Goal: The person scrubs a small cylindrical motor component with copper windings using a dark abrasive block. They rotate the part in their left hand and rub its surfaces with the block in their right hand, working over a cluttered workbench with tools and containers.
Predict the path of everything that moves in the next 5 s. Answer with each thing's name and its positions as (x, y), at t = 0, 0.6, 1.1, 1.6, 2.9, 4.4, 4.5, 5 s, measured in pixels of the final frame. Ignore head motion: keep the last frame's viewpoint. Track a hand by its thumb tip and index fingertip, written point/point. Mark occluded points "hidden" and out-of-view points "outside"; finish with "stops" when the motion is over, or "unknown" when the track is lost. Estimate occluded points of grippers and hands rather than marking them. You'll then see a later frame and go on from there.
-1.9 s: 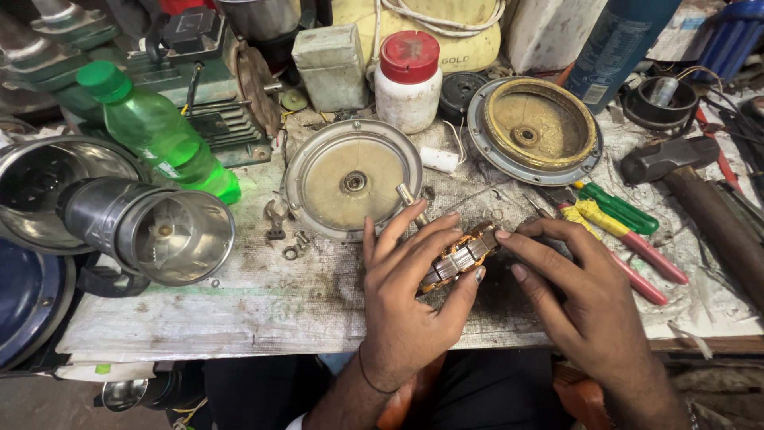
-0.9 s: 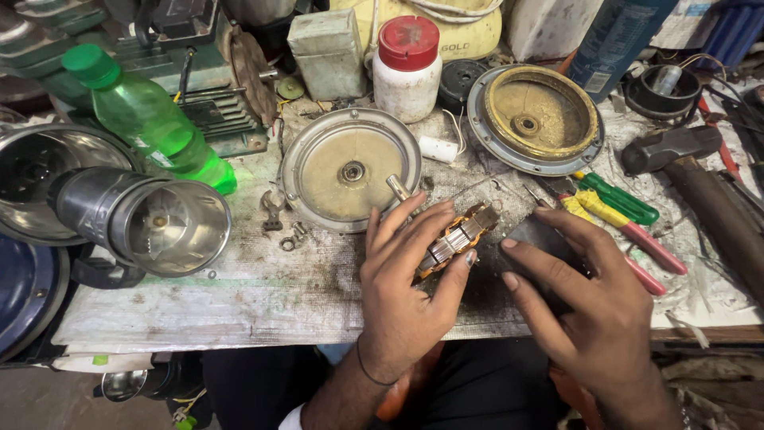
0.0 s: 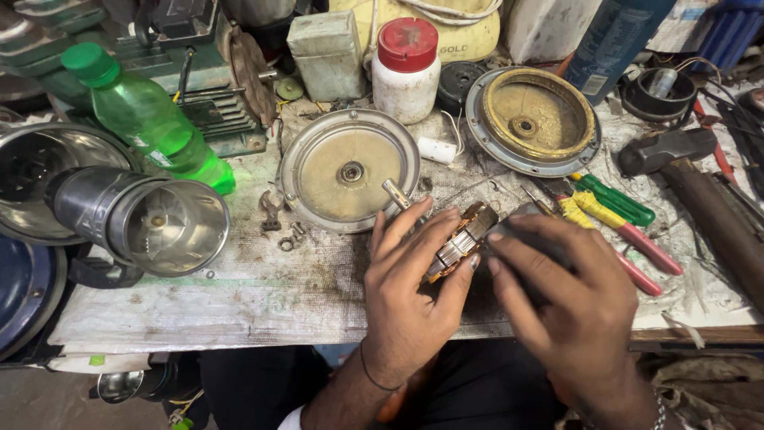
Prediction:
motor stator with copper windings: (461, 242) (457, 240) (456, 246) (452, 246) (442, 239) (446, 239) (447, 239) (474, 250)
dark abrasive block: (531, 239) (526, 237) (570, 227) (563, 235) (557, 232) (521, 244) (520, 241) (575, 240)
left hand: (467, 262)/(456, 218) (465, 259)/(452, 215) (468, 264)/(454, 223) (459, 265)/(449, 224) (449, 255)/(436, 213) (454, 256)/(441, 213) (455, 256)/(442, 213) (485, 268)/(471, 226)
right hand: (494, 267)/(495, 234) (494, 261)/(496, 231) (541, 229)/(559, 195) (540, 247)/(568, 206) (528, 251)/(557, 206) (507, 289)/(490, 225) (505, 291)/(486, 227) (548, 265)/(561, 219)

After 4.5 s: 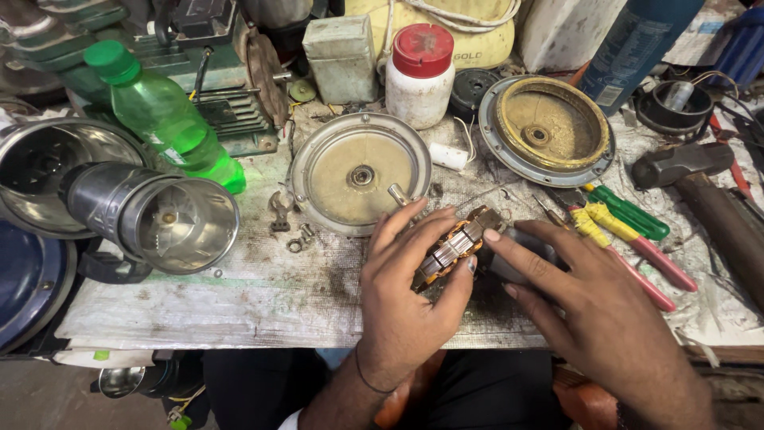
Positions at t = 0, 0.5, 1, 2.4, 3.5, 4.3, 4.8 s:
motor stator with copper windings: (456, 246) (482, 258) (491, 261) (470, 250) (489, 263) (464, 252) (474, 255)
dark abrasive block: (529, 251) (585, 252) (544, 249) (595, 248) (530, 236) (538, 276) (531, 271)
left hand: (464, 263)/(452, 219) (494, 277)/(480, 233) (503, 287)/(490, 247) (495, 265)/(464, 234) (509, 323)/(483, 193) (498, 338)/(441, 169) (509, 326)/(452, 182)
right hand: (512, 301)/(494, 235) (557, 275)/(572, 229) (519, 300)/(521, 264) (639, 214)/(570, 190) (519, 250)/(512, 209) (517, 294)/(535, 243) (493, 291)/(509, 240)

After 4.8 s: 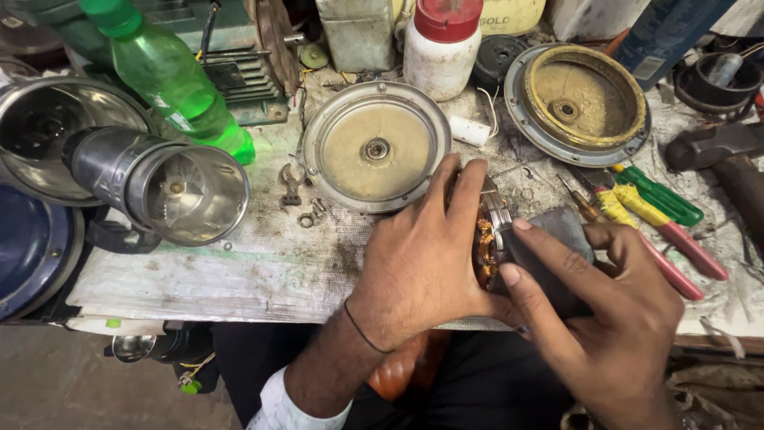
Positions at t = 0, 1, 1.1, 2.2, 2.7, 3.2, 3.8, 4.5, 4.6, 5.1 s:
motor stator with copper windings: (491, 235) (492, 244) (491, 243) (491, 238) (476, 231) (481, 234) (474, 226) (488, 225) stops
dark abrasive block: (552, 253) (543, 233) (535, 221) (546, 222) (530, 218) (533, 207) (530, 221) (547, 243) (538, 208) (540, 246)
left hand: (522, 308)/(471, 158) (520, 280)/(476, 165) (515, 279)/(475, 165) (511, 286)/(485, 171) (503, 286)/(473, 166) (498, 283)/(480, 166) (508, 285)/(449, 140) (491, 265)/(472, 158) (487, 275)/(472, 164) (478, 247)/(474, 157)
right hand: (509, 272)/(530, 221) (507, 218)/(510, 186) (503, 213)/(510, 180) (516, 219)/(522, 191) (507, 208)/(516, 177) (501, 209)/(511, 178) (505, 228)/(515, 201) (513, 226)/(525, 196) (508, 217)/(517, 187) (507, 219)/(521, 186)

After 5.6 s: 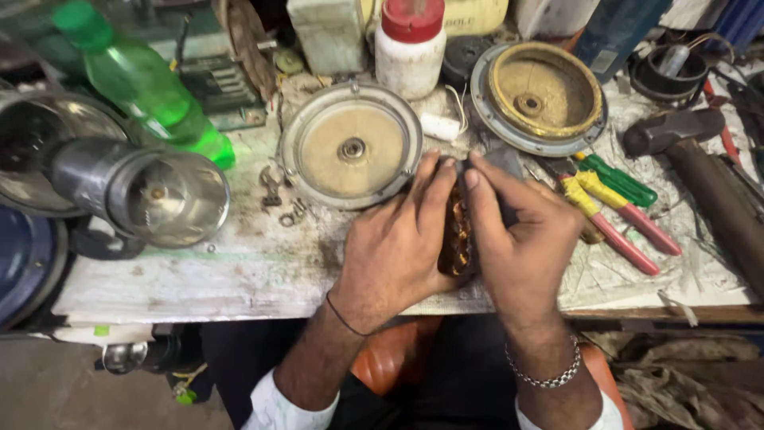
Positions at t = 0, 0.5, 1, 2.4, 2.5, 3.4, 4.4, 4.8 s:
dark abrasive block: (499, 179) (499, 218) (509, 213) (513, 239) (521, 240) (577, 208) (587, 192) (582, 189)
left hand: (471, 260)/(449, 159) (474, 274)/(425, 153) (485, 264)/(444, 150) (470, 259)/(446, 153) (459, 253)/(451, 151) (469, 274)/(431, 145) stops
right hand: (480, 187)/(485, 163) (473, 221)/(480, 194) (484, 210)/(490, 180) (484, 224)/(493, 194) (489, 236)/(499, 209) (555, 190)/(565, 166) (568, 167)/(580, 138) (559, 167)/(567, 142)

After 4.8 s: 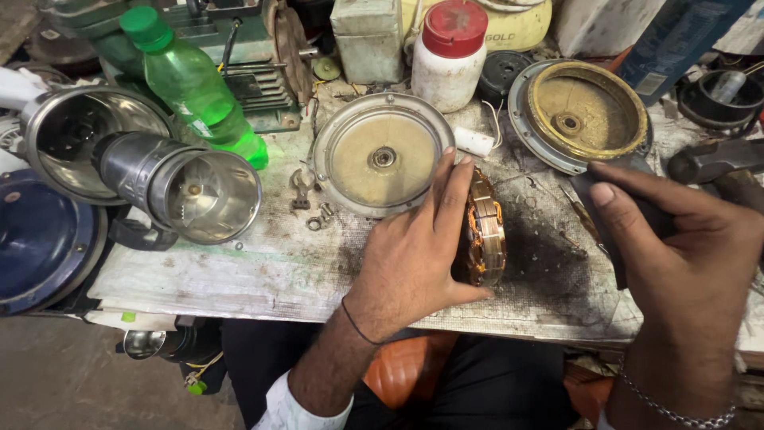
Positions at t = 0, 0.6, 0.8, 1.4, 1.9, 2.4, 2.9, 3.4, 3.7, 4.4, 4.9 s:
dark abrasive block: (621, 215) (615, 213) (608, 214) (612, 215) (544, 226) (578, 217) (533, 222) (532, 228) (528, 223) (587, 226) (600, 214)
left hand: (489, 296)/(463, 158) (487, 298)/(461, 159) (487, 297)/(461, 159) (484, 295)/(459, 156) (489, 295)/(463, 158) (490, 296)/(459, 156) (493, 282)/(466, 156) (504, 297)/(471, 168) stops
right hand: (597, 191)/(607, 165) (587, 190)/(595, 164) (580, 194)/(589, 167) (582, 192)/(593, 166) (523, 222)/(527, 189) (551, 205)/(563, 173) (519, 222)/(527, 190) (506, 230)/(512, 198) (509, 219)/(516, 191) (573, 208)/(578, 178) (580, 192)/(593, 171)

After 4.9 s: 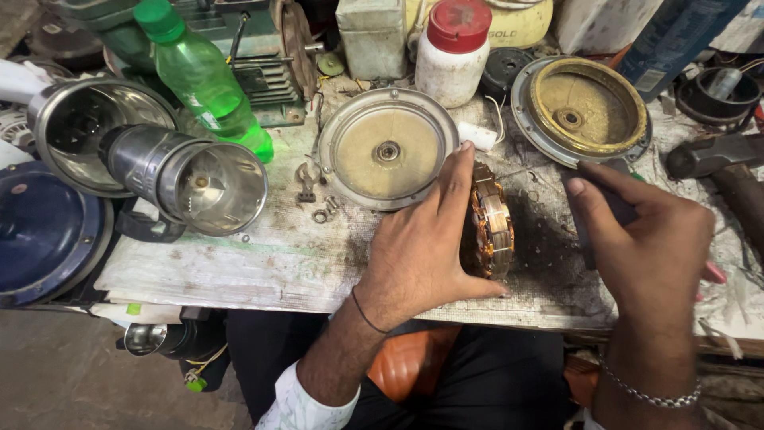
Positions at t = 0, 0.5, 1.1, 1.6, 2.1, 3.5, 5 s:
dark abrasive block: (599, 209) (613, 201) (540, 237) (532, 205) (538, 221) (542, 212) (531, 255)
left hand: (505, 294)/(462, 142) (504, 298)/(463, 145) (506, 283)/(484, 157) (494, 268)/(483, 161) (487, 269)/(484, 164) (503, 278)/(486, 167) (488, 264)/(490, 168)
right hand: (581, 187)/(593, 167) (581, 188)/(606, 157) (509, 218)/(524, 184) (505, 205)/(517, 176) (506, 215)/(521, 183) (513, 217)/(526, 189) (507, 240)/(524, 211)

